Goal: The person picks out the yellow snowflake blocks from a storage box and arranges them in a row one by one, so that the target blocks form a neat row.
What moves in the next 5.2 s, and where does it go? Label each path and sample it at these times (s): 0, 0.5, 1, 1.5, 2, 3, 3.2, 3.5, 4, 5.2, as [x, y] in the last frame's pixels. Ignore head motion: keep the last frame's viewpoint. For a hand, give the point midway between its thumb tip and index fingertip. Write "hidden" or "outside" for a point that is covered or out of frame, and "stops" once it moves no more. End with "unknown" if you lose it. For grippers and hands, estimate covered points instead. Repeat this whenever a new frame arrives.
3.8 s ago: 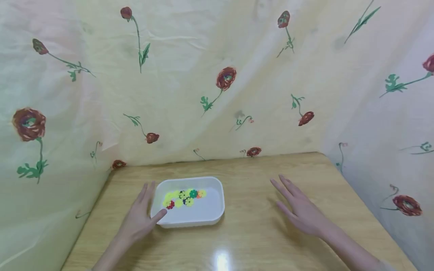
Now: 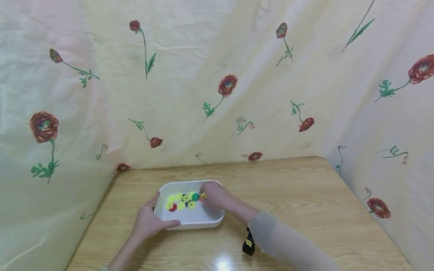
yellow snowflake block: [203, 196] [204, 195] [206, 193] [207, 192] [230, 184] [236, 193] [235, 197] [234, 200] [234, 203] [234, 205]
right hand: [208, 198] [210, 201] [211, 201] [211, 194] [235, 187] [241, 195] [241, 198] [240, 201] [241, 205] [241, 207]

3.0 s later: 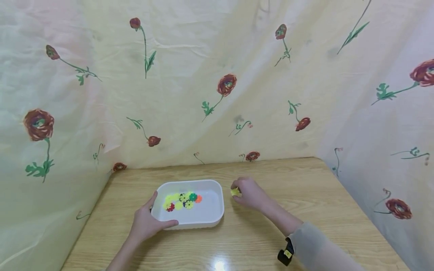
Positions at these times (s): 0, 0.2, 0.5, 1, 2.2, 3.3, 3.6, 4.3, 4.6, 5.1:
yellow snowflake block: [235, 192] [234, 195] [233, 199] [232, 202] stops
right hand: [240, 194] [240, 197] [238, 200] [240, 204] [240, 206] [211, 185] [203, 192] [198, 205] [203, 206] [197, 210]

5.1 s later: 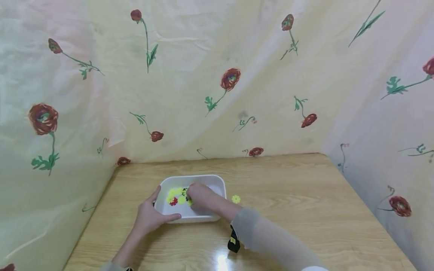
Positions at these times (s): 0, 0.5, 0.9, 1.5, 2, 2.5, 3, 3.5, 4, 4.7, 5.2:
yellow snowflake block: [191, 198] [191, 197] [199, 188] [214, 177] [236, 174] [246, 185] [246, 194] stops
right hand: [200, 206] [198, 200] [203, 191] [218, 179] [240, 176] [251, 186] [252, 194] [251, 199] [251, 199] [251, 198] [228, 178]

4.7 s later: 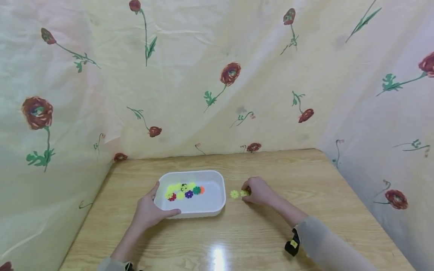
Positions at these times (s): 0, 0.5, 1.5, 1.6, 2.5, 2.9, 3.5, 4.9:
yellow snowflake block: [184, 187] [184, 187] [184, 187] [185, 189] [186, 189] [195, 182] [231, 168] [255, 192]
right hand: [249, 194] [228, 174] [192, 192] [193, 191] [195, 194] [198, 185] [236, 170] [261, 193]

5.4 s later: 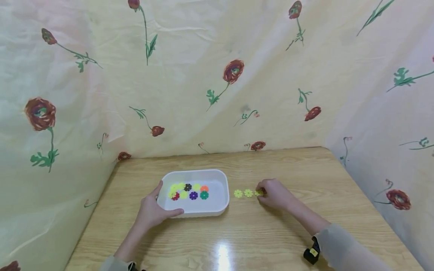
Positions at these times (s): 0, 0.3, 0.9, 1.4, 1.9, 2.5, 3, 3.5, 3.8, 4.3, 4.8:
right hand: [265, 195] [265, 195] [264, 195] [264, 183] [237, 173] [211, 176] [199, 183] [198, 187] [199, 188] [203, 190] [203, 189]

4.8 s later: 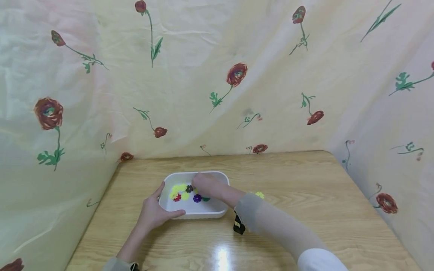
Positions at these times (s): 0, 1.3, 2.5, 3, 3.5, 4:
yellow snowflake block: hidden [198, 194] [203, 195] [226, 182] [251, 181] [265, 182]
right hand: [204, 191] [208, 200] [211, 199] [229, 187] [254, 184] [268, 185]

